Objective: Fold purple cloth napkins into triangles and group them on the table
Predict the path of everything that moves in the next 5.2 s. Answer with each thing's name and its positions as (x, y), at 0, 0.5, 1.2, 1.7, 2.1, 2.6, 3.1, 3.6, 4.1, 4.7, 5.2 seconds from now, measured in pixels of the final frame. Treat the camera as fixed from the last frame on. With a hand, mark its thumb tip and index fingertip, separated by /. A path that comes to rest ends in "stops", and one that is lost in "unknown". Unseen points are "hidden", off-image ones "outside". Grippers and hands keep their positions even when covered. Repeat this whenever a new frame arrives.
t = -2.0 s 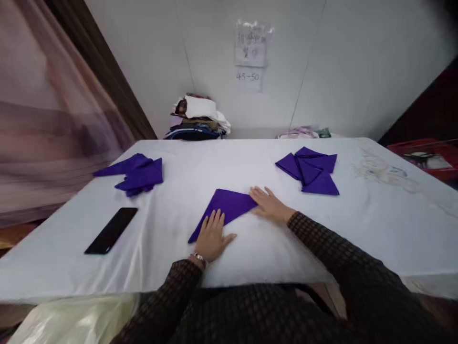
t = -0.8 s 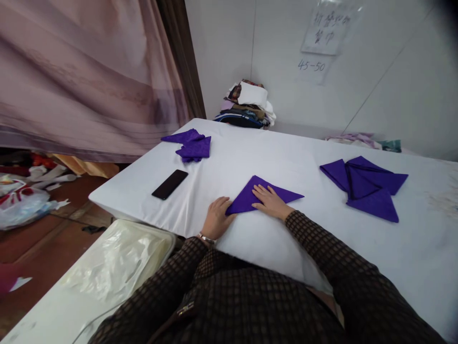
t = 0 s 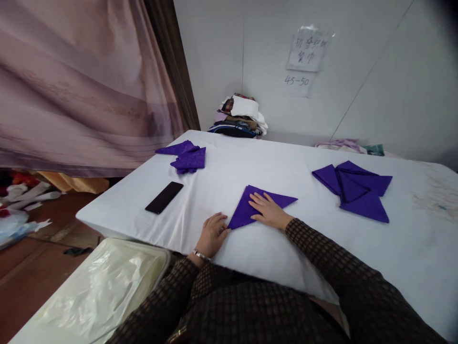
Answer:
purple cloth napkin: (256, 204) (256, 210) (256, 216) stops
left hand: (228, 229)/(228, 231) (238, 243)/(236, 249) (243, 213)/(244, 210) (240, 212)/(239, 209) (240, 212)/(240, 209) (240, 212)/(240, 209) (239, 213)/(240, 210) (239, 212)/(240, 210) (239, 213)/(241, 212) (238, 214)/(241, 211) (236, 212)/(237, 208)
right hand: (251, 218)/(248, 203) (244, 244)/(238, 232) (260, 206)/(260, 208) (261, 200)/(263, 200) (261, 198)/(263, 200) (264, 196)/(266, 196) (261, 190)/(265, 195) (264, 195)/(267, 197) (265, 196)/(265, 192) stops

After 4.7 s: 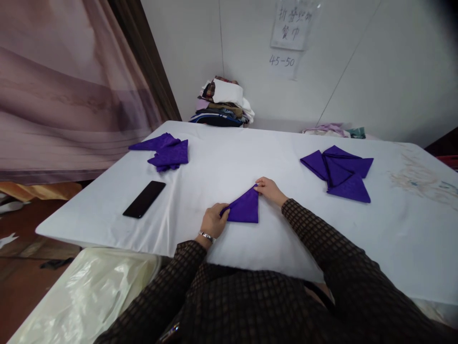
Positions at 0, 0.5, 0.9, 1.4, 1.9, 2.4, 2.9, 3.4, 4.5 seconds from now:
left hand: (228, 210)/(231, 206) (225, 208)/(227, 203) (225, 209)/(226, 204) (223, 207)/(225, 203) (222, 209)/(222, 202) (218, 211)/(217, 204) (217, 211)/(218, 205) (214, 215)/(214, 205) unknown

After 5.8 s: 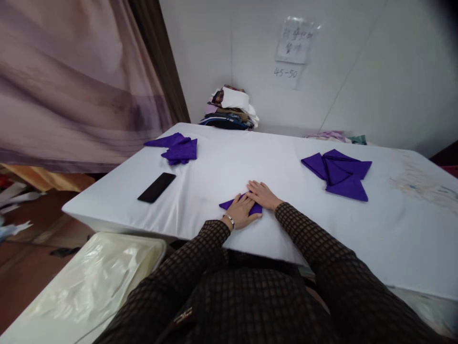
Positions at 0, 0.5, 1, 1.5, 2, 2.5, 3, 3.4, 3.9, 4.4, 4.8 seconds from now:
left hand: (261, 216)/(258, 198) (223, 219)/(219, 207) (222, 208)/(222, 205) (224, 202)/(220, 206) (226, 199)/(219, 208) (224, 199)/(217, 206) (221, 200)/(217, 201) (221, 201)/(221, 201) (241, 205)/(242, 195) (252, 217)/(243, 199) (251, 215)/(242, 199)

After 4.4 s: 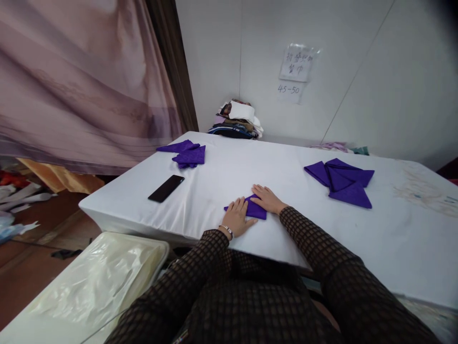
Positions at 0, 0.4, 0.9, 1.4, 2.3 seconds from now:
right hand: (251, 198)/(251, 189) (255, 192)/(256, 184) (256, 192)/(257, 185) (261, 192)/(261, 182) (269, 193)/(267, 191)

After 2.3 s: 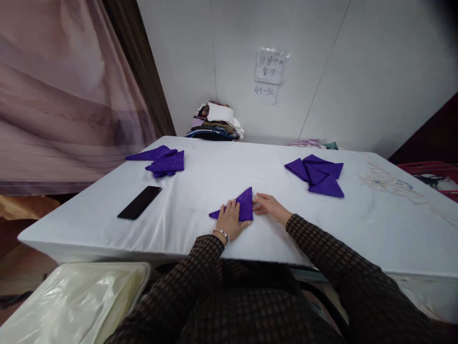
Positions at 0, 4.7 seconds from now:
purple cloth napkin: (239, 207) (346, 168)
left hand: (250, 220)/(240, 204) (295, 206)/(293, 214)
right hand: (254, 196)/(252, 193) (345, 176)/(357, 172)

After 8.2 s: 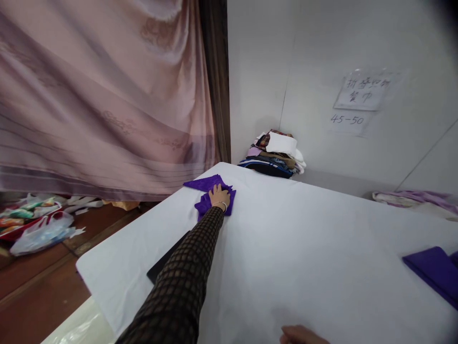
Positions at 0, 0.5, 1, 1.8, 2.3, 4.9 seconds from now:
purple cloth napkin: (205, 183) (283, 215) (348, 303) (344, 303) (317, 285) (293, 278)
left hand: (228, 195)/(228, 193) (295, 265)/(298, 253) (313, 303)/(301, 299) (313, 309)/(310, 312) (279, 255)/(275, 253) unknown

